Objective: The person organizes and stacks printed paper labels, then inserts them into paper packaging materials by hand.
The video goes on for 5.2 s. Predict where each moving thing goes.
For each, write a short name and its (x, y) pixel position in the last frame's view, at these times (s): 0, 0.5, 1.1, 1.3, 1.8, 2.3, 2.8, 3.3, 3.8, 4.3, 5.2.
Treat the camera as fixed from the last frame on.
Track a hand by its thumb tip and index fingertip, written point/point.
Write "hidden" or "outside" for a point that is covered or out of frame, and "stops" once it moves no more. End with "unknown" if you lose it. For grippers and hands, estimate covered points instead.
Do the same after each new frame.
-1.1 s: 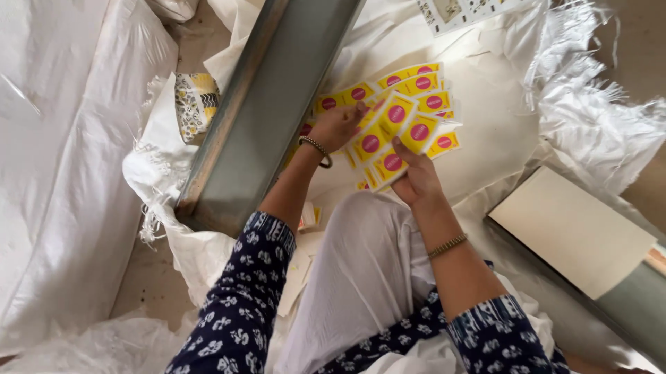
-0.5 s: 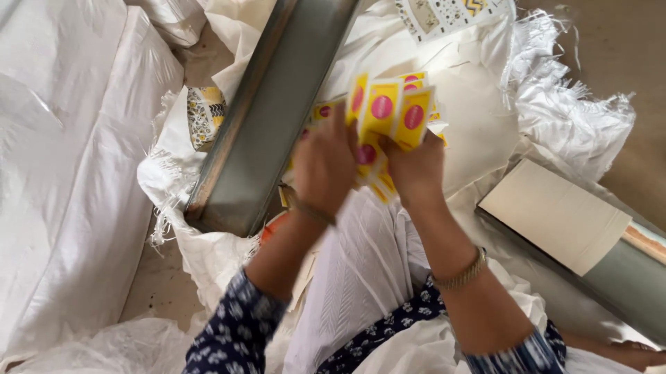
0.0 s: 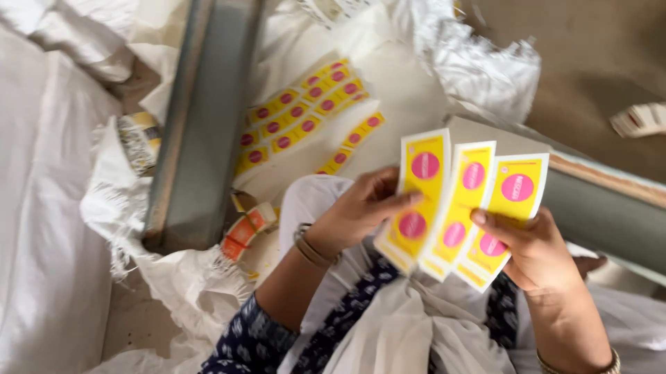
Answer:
stack of yellow paper labels with pink circles: (461, 208) (575, 233) (505, 221) (519, 209) (526, 221) (613, 213) outside outside outside outside outside
left hand: (412, 191)/(415, 182) (395, 166)/(402, 149) (491, 198)/(483, 194) (511, 214)/(486, 204) (431, 169)/(440, 164) (591, 204)/(590, 154) outside outside outside outside outside
right hand: (472, 215)/(474, 193) (547, 232)/(546, 215) (532, 213)/(524, 204) (519, 209)/(524, 213) (535, 206)/(518, 201) (597, 242)/(607, 226) outside outside outside outside outside

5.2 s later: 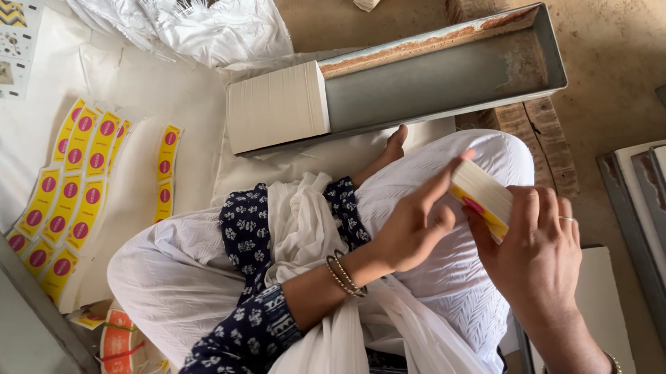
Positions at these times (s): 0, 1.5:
stack of yellow paper labels with pink circles: (482, 198) (320, 108)
left hand: (444, 194)/(446, 140) (311, 143)/(300, 124)
right hand: (474, 211)/(514, 192) (323, 97)/(337, 104)

